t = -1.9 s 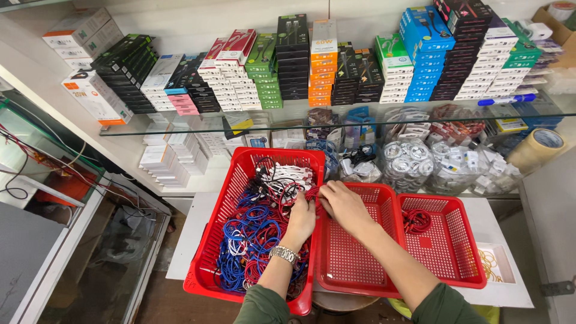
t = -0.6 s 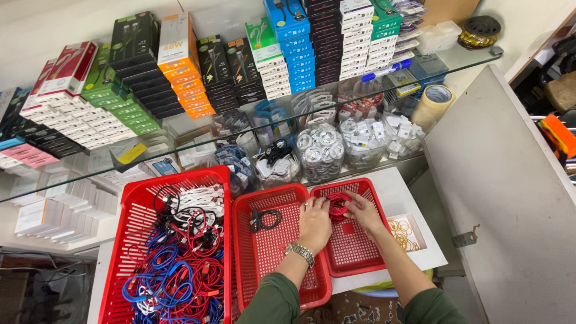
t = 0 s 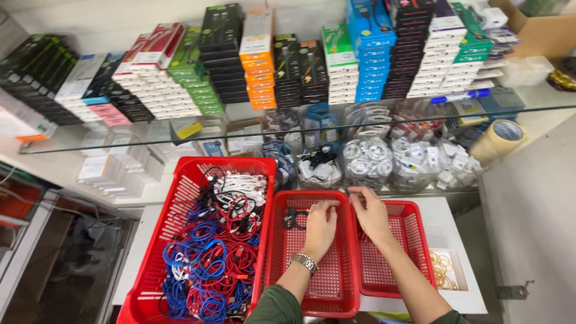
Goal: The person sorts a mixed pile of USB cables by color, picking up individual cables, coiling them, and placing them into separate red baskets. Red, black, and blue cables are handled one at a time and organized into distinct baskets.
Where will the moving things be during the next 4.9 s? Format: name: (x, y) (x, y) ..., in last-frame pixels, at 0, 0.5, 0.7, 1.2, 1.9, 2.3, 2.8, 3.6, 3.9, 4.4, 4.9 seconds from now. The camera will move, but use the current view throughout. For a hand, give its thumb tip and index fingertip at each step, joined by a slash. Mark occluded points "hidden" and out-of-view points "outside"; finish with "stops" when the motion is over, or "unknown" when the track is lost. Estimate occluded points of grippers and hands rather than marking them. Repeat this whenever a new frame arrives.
black USB cable: hidden hidden hidden (189, 231) (207, 207) (274, 211) (272, 277) (281, 281) (267, 299) (263, 275) (256, 238)
left hand: (334, 209)/(337, 204) (222, 221)/(226, 217) (196, 225)/(202, 221) (167, 221)/(182, 225) (146, 241)/(149, 252) (229, 229)/(230, 224) (256, 229)/(260, 237) (219, 224)/(224, 240) (190, 214)/(205, 213) (213, 219)/(222, 229) (246, 236)/(244, 261)
right hand: (352, 197)/(351, 189) (238, 202)/(241, 185) (230, 199)/(237, 186) (200, 248)/(199, 246) (270, 175)/(270, 182) (302, 215)/(297, 214) (291, 227)/(287, 208) (261, 203)/(261, 206) (229, 249)/(229, 257) (256, 212)/(252, 210) (268, 224)/(271, 223)

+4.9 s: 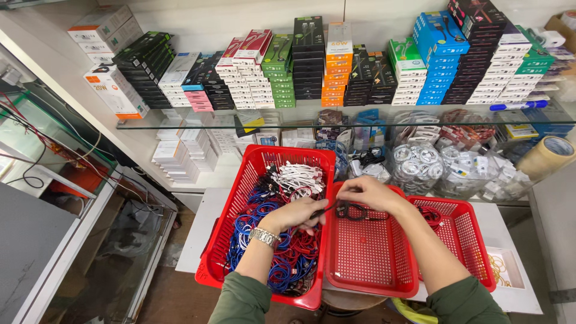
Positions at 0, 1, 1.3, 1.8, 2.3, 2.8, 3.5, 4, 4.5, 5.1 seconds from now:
black USB cable: (331, 207) (302, 192) (321, 197) (302, 190) (324, 193) (322, 190) (334, 191) (366, 192) (352, 207) (351, 205)
left hand: (326, 203)/(321, 225) (304, 174)/(310, 178) (316, 200)/(313, 215) (305, 178)/(303, 179) (318, 186)/(320, 188) (313, 192)/(309, 187) (332, 182)/(329, 186) (349, 200)/(341, 196) (366, 237)/(359, 214) (357, 229)/(348, 201)
right hand: (342, 196)/(341, 198) (311, 221)/(305, 225) (333, 192)/(330, 191) (311, 217)/(306, 213) (324, 195)/(321, 185) (332, 191)/(331, 182) (349, 187)/(339, 185) (380, 193)/(376, 187) (362, 209)/(359, 206) (357, 209)/(359, 203)

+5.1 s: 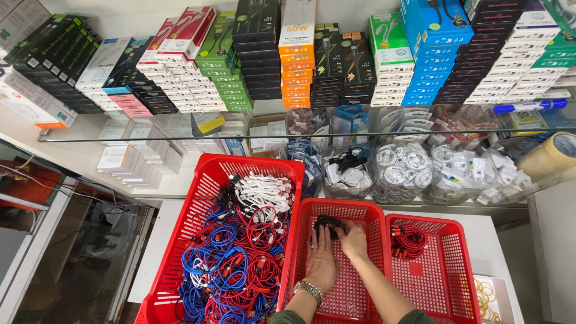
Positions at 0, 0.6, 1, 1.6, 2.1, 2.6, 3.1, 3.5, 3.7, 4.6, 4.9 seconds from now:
black USB cable: (329, 226) (322, 228) (321, 241) stops
blue USB cable: hidden hidden hidden (210, 250) (226, 218) (237, 227) (313, 216) (295, 243) (314, 219) (304, 219) (299, 229)
left hand: (334, 259)/(324, 225) (331, 252)/(321, 221) (279, 234)/(281, 221) (220, 267)/(217, 259) (193, 217)/(201, 215) (206, 229)/(219, 226) (219, 219)/(210, 206) (285, 227)/(290, 229) (242, 215)/(250, 214) (212, 218)/(225, 227) (218, 215)/(232, 215)
right hand: (338, 228)/(341, 219) (337, 230)/(338, 221) (306, 211)/(305, 206) (249, 235)/(254, 220) (248, 260)/(252, 245) (255, 220)/(243, 213) (317, 227)/(321, 223) (295, 248)/(295, 239) (344, 219)/(341, 217) (331, 211)/(331, 227) (318, 243)/(319, 242)

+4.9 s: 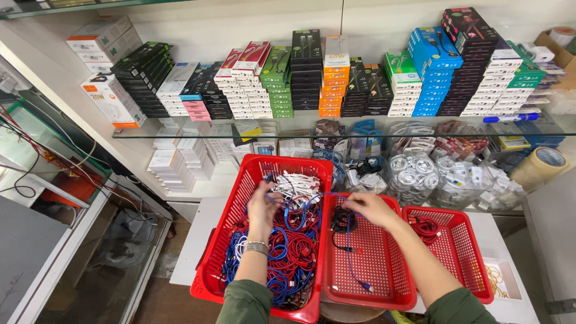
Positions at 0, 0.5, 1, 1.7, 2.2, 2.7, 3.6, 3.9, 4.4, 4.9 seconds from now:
blue USB cable: (328, 195) (335, 207) (340, 212) (351, 236) (288, 203) (314, 210) (328, 195) (300, 181) (282, 187) (282, 178)
left hand: (263, 184)/(273, 186) (290, 189)/(298, 196) (319, 192)/(314, 184) (308, 193)/(312, 206) (289, 176)/(296, 179) (295, 180)/(304, 187) (282, 217)/(278, 228) (284, 166)/(290, 173) (284, 195)/(276, 188) (280, 183)/(280, 192)
right hand: (345, 205)/(344, 206) (350, 219)/(350, 222) (331, 193)/(324, 198) (331, 186)/(331, 189) (290, 229)/(286, 239) (309, 204)/(305, 212) (369, 190)/(368, 191) (334, 212)/(333, 213) (326, 209)/(320, 211) (352, 192)/(353, 186)

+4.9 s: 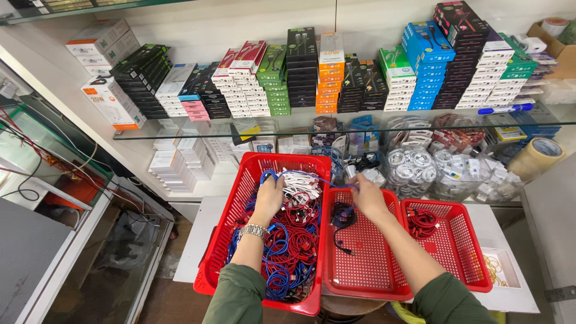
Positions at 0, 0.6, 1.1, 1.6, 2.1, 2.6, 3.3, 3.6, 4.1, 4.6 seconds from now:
blue USB cable: (284, 176) (278, 163) (289, 209) (284, 168) (303, 179) (291, 170) (319, 185) (331, 182) (367, 203) (370, 213)
left hand: (282, 179)/(282, 189) (264, 154)/(268, 153) (299, 203)/(284, 221) (296, 166)/(300, 173) (295, 168)/(303, 176) (300, 169)/(306, 173) (307, 171)/(315, 172) (325, 183)/(326, 176) (357, 206)/(344, 196) (343, 224)/(340, 218)
right hand: (353, 188)/(354, 182) (316, 238)/(313, 243) (345, 174)/(343, 172) (293, 224)/(288, 218) (323, 189)/(317, 187) (308, 193)/(305, 189) (319, 180)/(323, 179) (329, 177)/(334, 176) (369, 200)/(366, 197) (370, 210)/(371, 203)

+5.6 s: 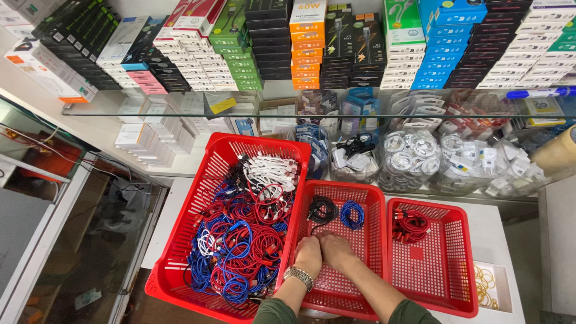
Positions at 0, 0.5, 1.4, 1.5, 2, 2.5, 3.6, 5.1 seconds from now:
black USB cable: (321, 211) (319, 206) (321, 206) (323, 206) (331, 202) (325, 212) (321, 215) (324, 208)
left hand: (310, 248)/(312, 247) (323, 239)/(322, 213) (323, 219)/(320, 212) (322, 213)/(320, 207) (325, 199)/(307, 190) (321, 206)/(320, 196) (316, 200)/(318, 198) (326, 234)/(322, 208)
right hand: (323, 247)/(317, 235) (329, 202)/(327, 197) (331, 210)/(332, 198) (332, 207)/(331, 197) (346, 203)/(341, 198) (342, 219)/(335, 211) (340, 201)/(333, 201) (335, 207)/(338, 200)

